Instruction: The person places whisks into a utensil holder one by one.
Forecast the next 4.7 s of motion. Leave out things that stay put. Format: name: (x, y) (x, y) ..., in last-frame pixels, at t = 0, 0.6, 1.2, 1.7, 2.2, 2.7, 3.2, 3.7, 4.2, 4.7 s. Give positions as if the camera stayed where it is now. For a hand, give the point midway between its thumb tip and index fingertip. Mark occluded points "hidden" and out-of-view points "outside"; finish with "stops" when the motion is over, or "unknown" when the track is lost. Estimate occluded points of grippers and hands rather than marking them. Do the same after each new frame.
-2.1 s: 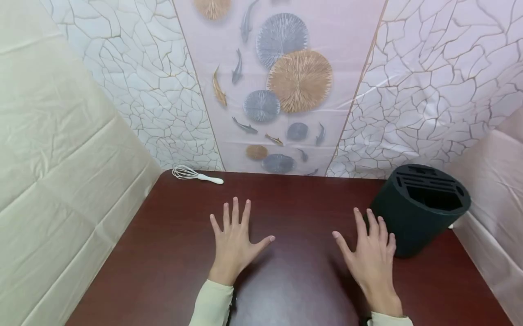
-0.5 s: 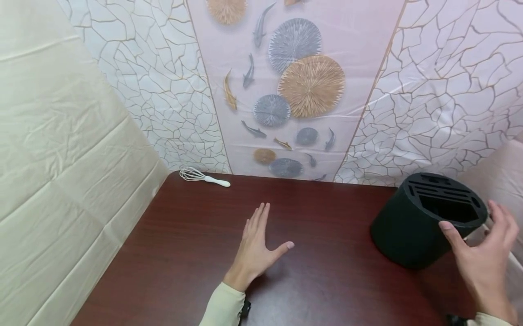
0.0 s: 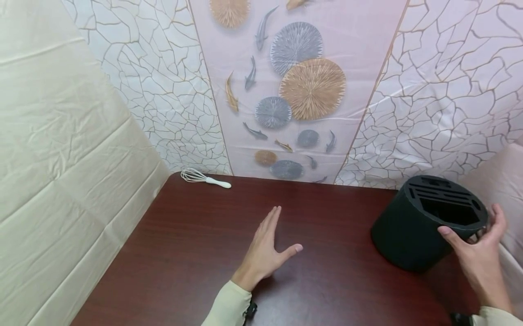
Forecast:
dark green utensil holder: (427, 223) (428, 223) (418, 226) (411, 226) (403, 227) (392, 225) (378, 225) (375, 224) (357, 219) (332, 209)
left hand: (295, 223) (314, 222) (358, 211) (382, 216) (383, 213) unknown
right hand: (470, 214) (468, 212) (453, 213) (442, 213) (432, 216) (425, 213) (412, 205) (396, 209) (376, 202) (351, 192)

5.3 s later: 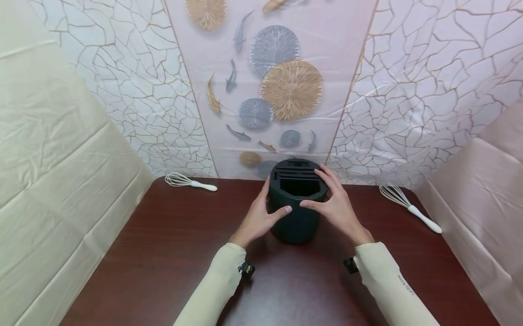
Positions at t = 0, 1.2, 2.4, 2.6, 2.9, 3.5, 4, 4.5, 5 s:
dark green utensil holder: (297, 201) (287, 194) stops
left hand: (285, 189) (279, 173) (229, 162) (215, 162) (200, 164) (195, 177) (196, 183) (194, 183) (192, 184)
right hand: (313, 185) (301, 177) (302, 174) stops

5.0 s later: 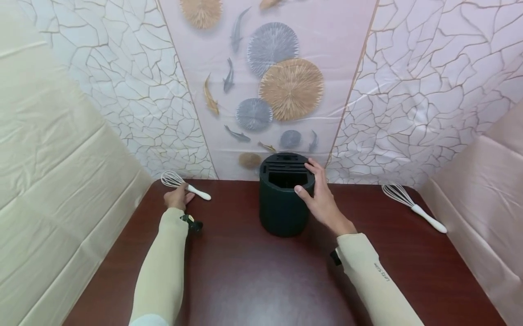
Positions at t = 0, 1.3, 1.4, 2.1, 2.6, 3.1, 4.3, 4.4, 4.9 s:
small white whisk: (186, 186) (195, 183) (197, 182) (206, 171) (212, 168) (220, 163) (238, 138) (241, 137) (259, 134)
left hand: (190, 186) (205, 182) (208, 181) (218, 171) (223, 168) (229, 162) (245, 139) (247, 137) (261, 135)

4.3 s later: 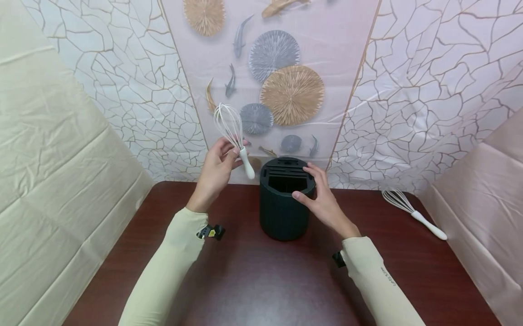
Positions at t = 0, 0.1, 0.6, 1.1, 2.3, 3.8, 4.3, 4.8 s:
small white whisk: (239, 143) (242, 143) (258, 140) (267, 150) (272, 169) (278, 183) stops
left hand: (246, 143) (248, 142) (262, 139) (269, 145) (278, 158) (288, 175) (290, 174) (287, 167)

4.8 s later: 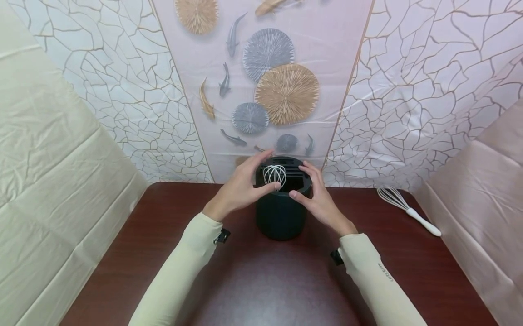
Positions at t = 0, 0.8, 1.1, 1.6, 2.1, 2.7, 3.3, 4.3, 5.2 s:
left hand: (282, 167) (277, 174) (280, 176) stops

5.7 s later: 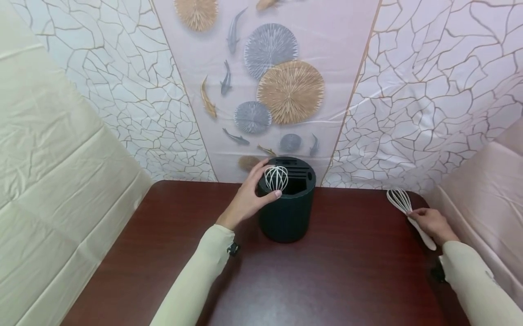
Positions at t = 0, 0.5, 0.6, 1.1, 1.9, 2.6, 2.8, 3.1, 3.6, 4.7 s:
large white whisk: (410, 217) (396, 220) (393, 220) (377, 219) (365, 213) (358, 208) (357, 207) (355, 203) (350, 198) (345, 183)
right hand: (415, 212) (401, 217) (398, 218) (378, 219) (368, 209) (364, 200) (363, 199) (361, 194) (357, 189) (352, 173)

